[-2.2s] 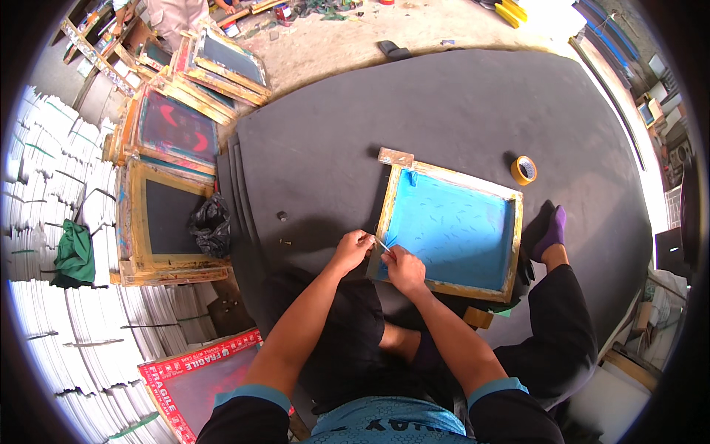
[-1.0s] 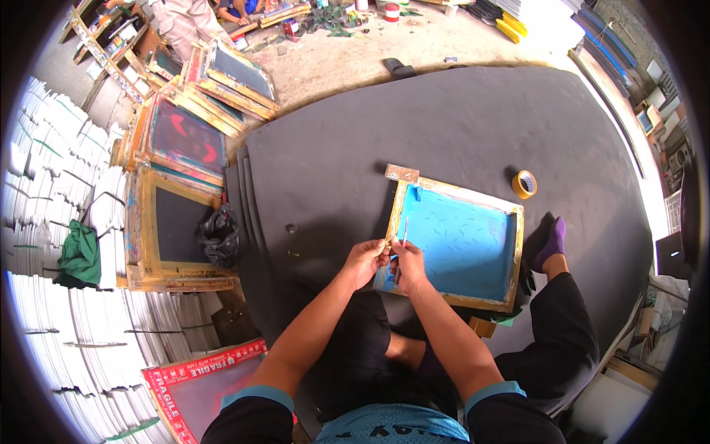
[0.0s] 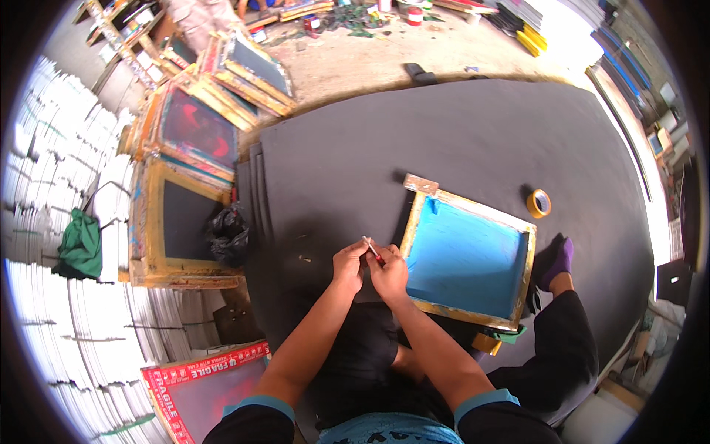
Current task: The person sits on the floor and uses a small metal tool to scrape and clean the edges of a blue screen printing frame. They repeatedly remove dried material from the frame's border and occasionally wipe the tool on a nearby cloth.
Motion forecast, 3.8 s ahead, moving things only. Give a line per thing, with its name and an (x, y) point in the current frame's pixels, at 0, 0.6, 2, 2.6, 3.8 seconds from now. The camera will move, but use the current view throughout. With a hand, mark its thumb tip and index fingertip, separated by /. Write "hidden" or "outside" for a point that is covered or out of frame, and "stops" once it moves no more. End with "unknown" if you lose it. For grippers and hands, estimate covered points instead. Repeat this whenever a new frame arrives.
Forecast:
small metal scraper with red handle: (375, 253) (325, 234) (434, 212) stops
left hand: (369, 241)/(373, 239) (275, 221)/(276, 230) (414, 252)/(397, 232) (415, 262)/(403, 231) (413, 266)/(402, 232)
right hand: (373, 255)/(375, 249) (317, 244)/(316, 232) (436, 227)/(434, 214) (434, 224)/(433, 213) (438, 220)/(436, 211)

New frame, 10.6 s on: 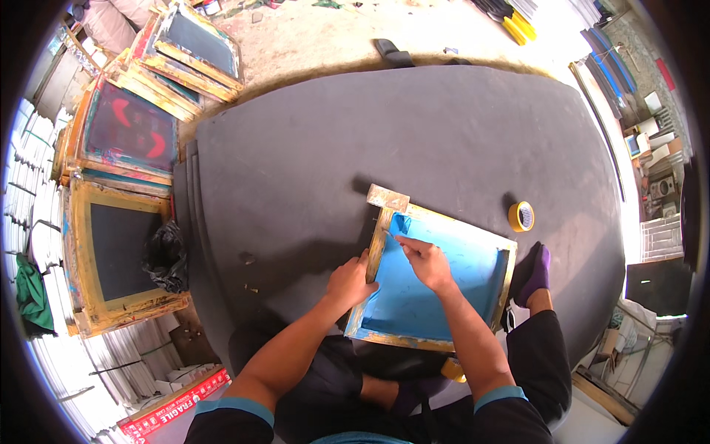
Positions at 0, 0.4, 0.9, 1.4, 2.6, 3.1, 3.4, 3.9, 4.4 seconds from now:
small metal scraper with red handle: (395, 238) (400, 222) stops
right hand: (404, 247)/(399, 236) (410, 236)/(405, 223) stops

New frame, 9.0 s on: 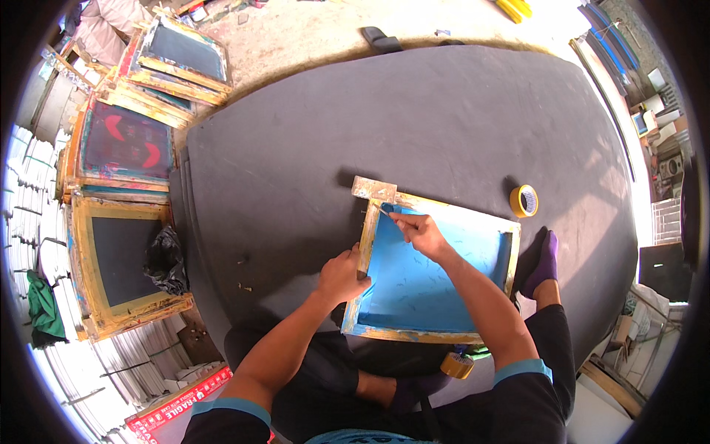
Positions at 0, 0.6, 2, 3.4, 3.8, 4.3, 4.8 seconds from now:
small metal scraper with red handle: (390, 214) (392, 214) (392, 224) (391, 221) (392, 222) (388, 228) (386, 225)
right hand: (399, 226)/(393, 216) (400, 218)/(394, 213) (402, 237)/(397, 226) (400, 230)/(396, 220) (401, 221)/(394, 220) (399, 247)/(393, 228) (396, 250)/(388, 227)

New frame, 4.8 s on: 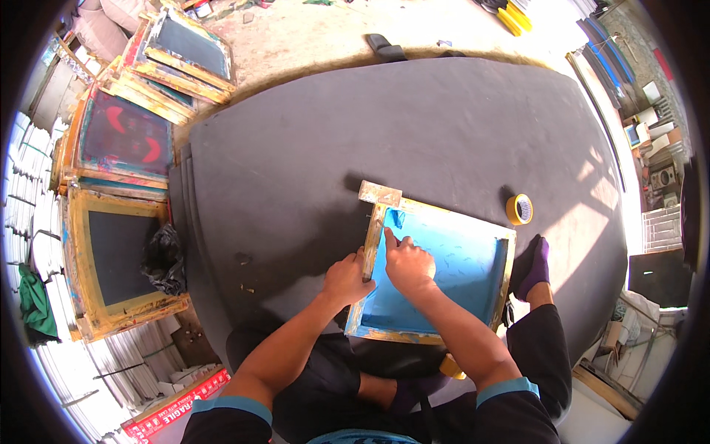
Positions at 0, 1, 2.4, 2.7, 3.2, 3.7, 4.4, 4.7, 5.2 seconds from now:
small metal scraper with red handle: (387, 229) (389, 229) (388, 233) (387, 233) (387, 234) (387, 236) (383, 243) stops
right hand: (397, 253)/(389, 230) (400, 248)/(392, 230) (401, 251)/(393, 234) (403, 252)/(391, 234) (396, 248)/(389, 234) (396, 249)/(391, 235) (393, 262)/(387, 244) stops

